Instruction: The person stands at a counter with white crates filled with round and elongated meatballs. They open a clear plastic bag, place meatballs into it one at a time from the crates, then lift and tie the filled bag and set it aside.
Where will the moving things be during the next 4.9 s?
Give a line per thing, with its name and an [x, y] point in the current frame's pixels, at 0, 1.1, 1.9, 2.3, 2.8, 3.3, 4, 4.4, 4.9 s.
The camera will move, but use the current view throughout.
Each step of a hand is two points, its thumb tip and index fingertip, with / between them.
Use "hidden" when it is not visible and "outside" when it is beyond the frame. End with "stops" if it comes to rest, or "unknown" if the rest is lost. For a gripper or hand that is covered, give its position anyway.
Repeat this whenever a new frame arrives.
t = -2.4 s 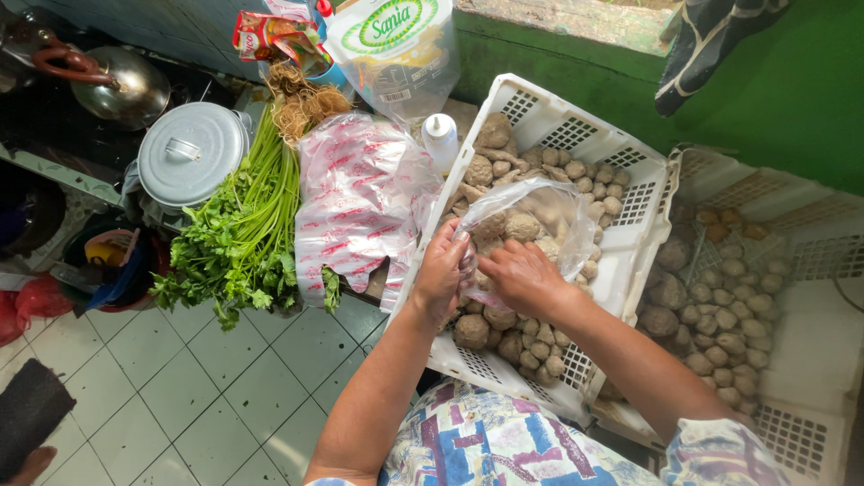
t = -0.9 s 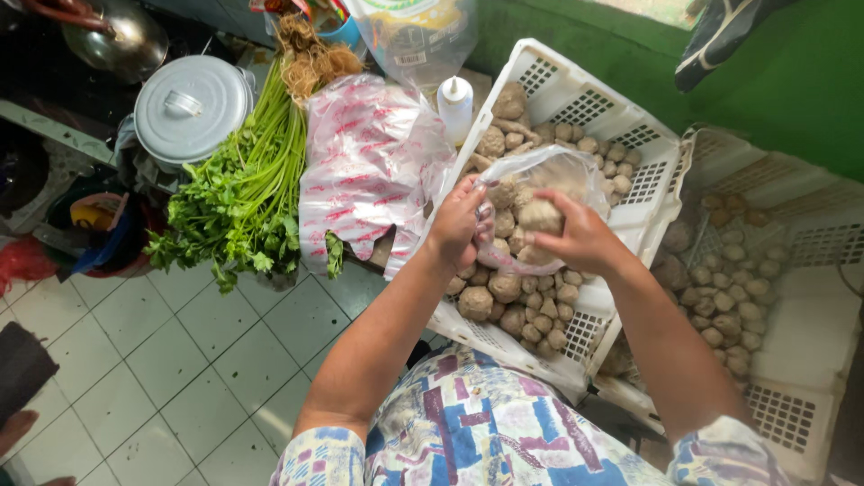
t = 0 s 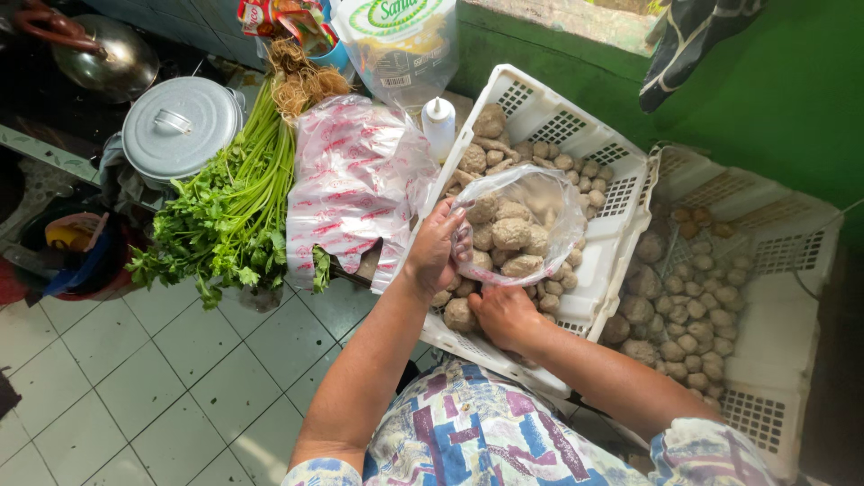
clear plastic bag: [520, 224] [519, 222] [516, 217] [510, 225] [503, 277] [501, 308] stops
large round meatball: [460, 315] hidden [508, 235] [509, 233] hidden hidden hidden hidden hidden
large round meatball: [487, 121] [487, 121] [487, 121] [487, 121] [487, 121] [487, 121] [505, 154] [516, 174] [504, 290]
left hand: [463, 211]/[469, 205] [459, 206]/[466, 207] [462, 210]/[470, 205] [461, 202]/[467, 203] [436, 273]/[446, 272] [476, 376]/[471, 365] [452, 297]/[457, 311] [442, 279]/[459, 272] [441, 280]/[463, 271]
right hand: [487, 319]/[484, 307] [466, 331]/[453, 326] [504, 240]/[509, 212] [545, 183]/[538, 186] [574, 244]/[559, 245] [551, 259]/[544, 250] [463, 136]/[482, 106] [518, 178]/[506, 160] [502, 289]/[486, 281]

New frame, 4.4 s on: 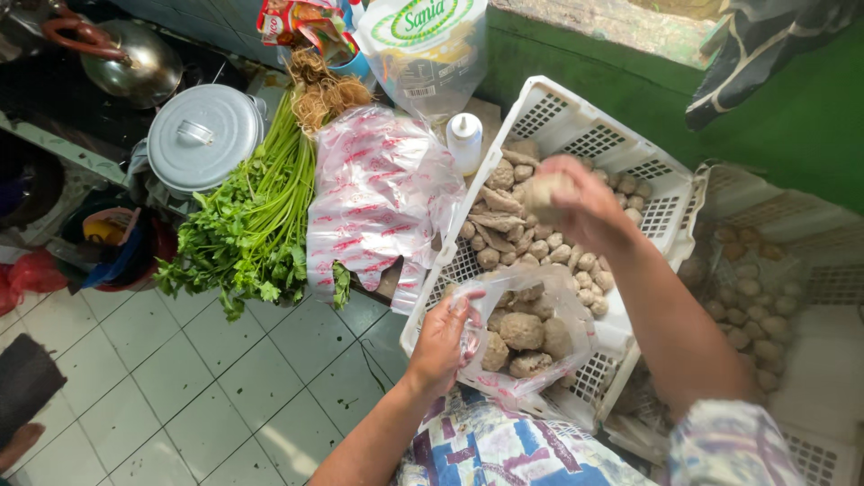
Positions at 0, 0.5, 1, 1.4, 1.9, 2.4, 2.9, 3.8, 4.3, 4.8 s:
large round meatball: [547, 196] [530, 318] [521, 330] [520, 330] [521, 331] [521, 331] hidden hidden hidden hidden
large round meatball: [499, 174] [499, 174] [499, 174] [503, 178] [507, 182] [507, 246] [506, 337] [518, 330] hidden hidden
large round meatball: hidden hidden hidden hidden hidden [520, 158] [520, 158] [506, 267] [497, 340] [524, 332]
left hand: [464, 303]/[483, 295] [464, 305]/[487, 294] [461, 303]/[483, 292] [459, 304]/[483, 290] [460, 301]/[484, 288] [461, 301]/[484, 288] [454, 297]/[472, 279] [456, 310]/[476, 298] [451, 306]/[474, 299] [443, 311]/[467, 311]
right hand: [549, 200]/[536, 178] [528, 317]/[511, 305] [524, 206]/[526, 191] [483, 190]/[492, 159] [516, 200]/[518, 167] [490, 222]/[478, 184] [519, 370]/[490, 325] [506, 169]/[506, 135] [517, 357]/[503, 319] [549, 212]/[534, 175]

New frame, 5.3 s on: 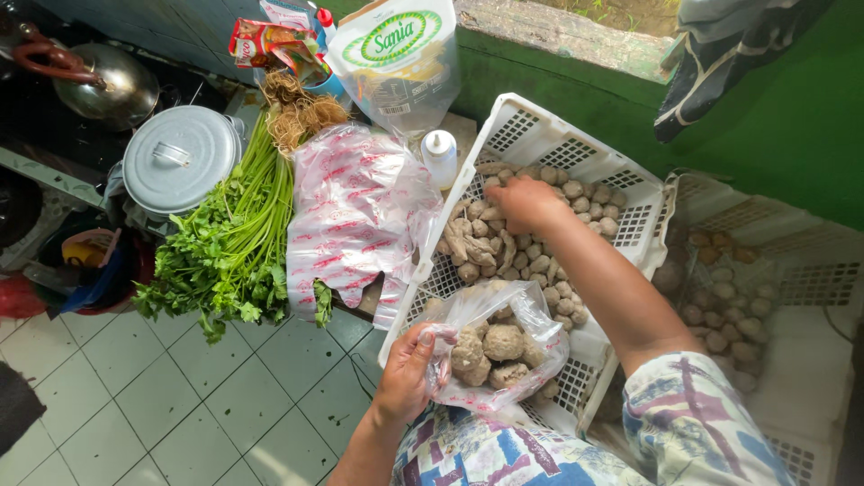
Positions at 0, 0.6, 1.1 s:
large round meatball: hidden [540, 220] [503, 340]
left hand: [426, 335]/[450, 334] [430, 326]/[451, 314] [437, 324]/[457, 324]
right hand: [514, 221]/[488, 195] [536, 235]/[532, 206] [518, 332]/[534, 303]

